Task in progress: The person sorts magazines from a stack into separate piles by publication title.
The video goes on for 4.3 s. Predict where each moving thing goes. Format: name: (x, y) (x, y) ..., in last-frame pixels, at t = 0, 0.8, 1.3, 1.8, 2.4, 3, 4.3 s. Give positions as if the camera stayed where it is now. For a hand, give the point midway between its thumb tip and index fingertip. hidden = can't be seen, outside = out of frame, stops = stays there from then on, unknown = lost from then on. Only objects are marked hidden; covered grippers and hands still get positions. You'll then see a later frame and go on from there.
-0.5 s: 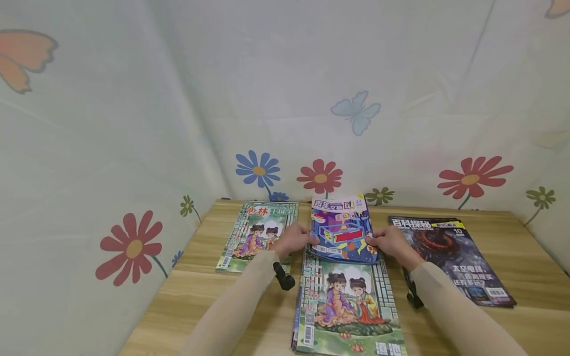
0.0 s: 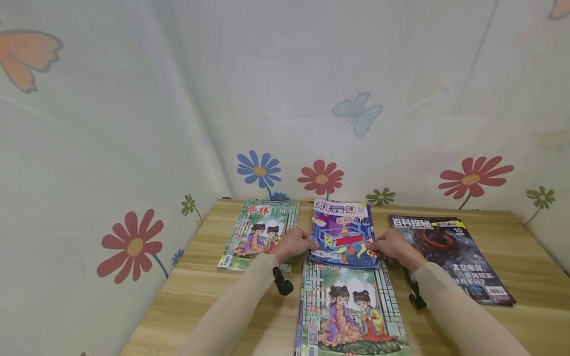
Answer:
purple illustrated magazine: (343, 233) (341, 233) (341, 231) (340, 235) (340, 233) (338, 236) (326, 245)
green magazine with two girls: (351, 311) (352, 316) (354, 319) (353, 323) (351, 329) stops
left hand: (307, 245) (306, 244) (307, 248) (307, 250) (307, 249) (308, 251) (289, 281)
right hand: (362, 248) (361, 243) (360, 246) (360, 247) (361, 248) (363, 252) (389, 301)

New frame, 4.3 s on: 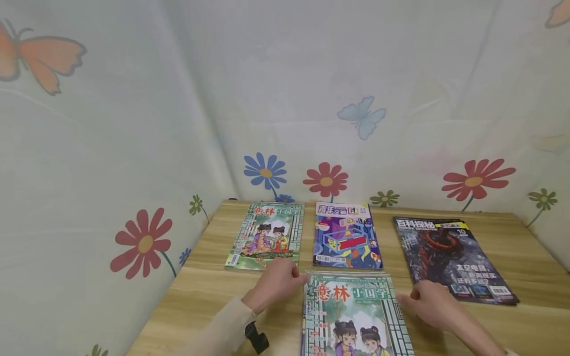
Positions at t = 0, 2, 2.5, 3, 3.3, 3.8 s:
green magazine with two girls: (355, 329) hidden (353, 324) (350, 312) (345, 301) (332, 284)

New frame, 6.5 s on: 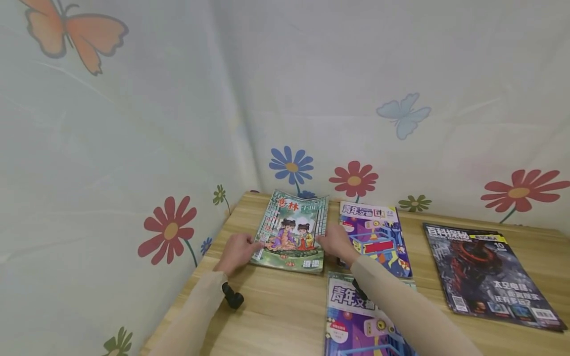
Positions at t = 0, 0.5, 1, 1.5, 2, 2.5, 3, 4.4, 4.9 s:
purple illustrated magazine: (371, 335) (371, 335) (371, 335) (371, 335) (371, 335) (371, 335) (371, 335) (380, 341) (389, 341)
left hand: (253, 245) (252, 246) (253, 243) (266, 241) (287, 261) (311, 303) (316, 343) outside outside
right hand: (312, 239) (312, 240) (322, 237) (345, 240) (376, 262) (404, 302) (403, 343) unknown

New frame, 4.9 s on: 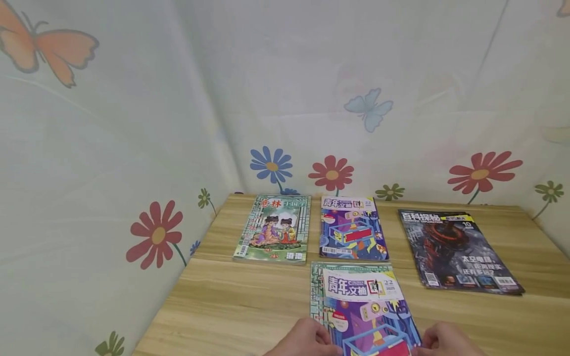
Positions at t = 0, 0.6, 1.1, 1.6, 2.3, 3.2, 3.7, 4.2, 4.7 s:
purple illustrated magazine: (371, 323) (375, 318) (367, 292) (360, 263) (351, 231) (354, 223) stops
left hand: (331, 345) (334, 340) (324, 302) (319, 271) (315, 239) (317, 230) (315, 231) (315, 236) (314, 260)
right hand: (406, 346) (408, 341) (395, 300) (383, 271) (372, 241) (370, 236) (372, 239) (383, 257) (393, 287)

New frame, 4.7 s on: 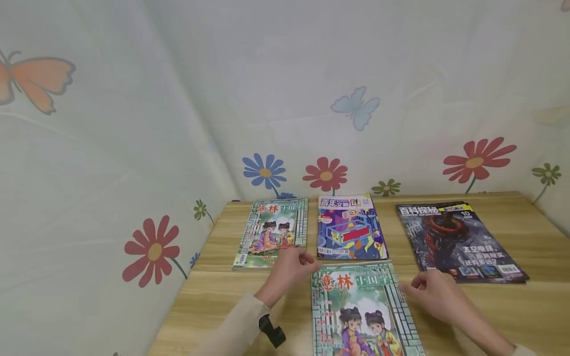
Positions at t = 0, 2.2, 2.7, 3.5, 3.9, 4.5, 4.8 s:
green magazine with two girls: (363, 318) (362, 320) (362, 321) (341, 291) (328, 278) (300, 249) (289, 242)
left hand: (313, 264) (322, 343) (309, 353) (292, 320) (281, 302) (258, 275) (253, 263)
right hand: (395, 285) (407, 352) unknown

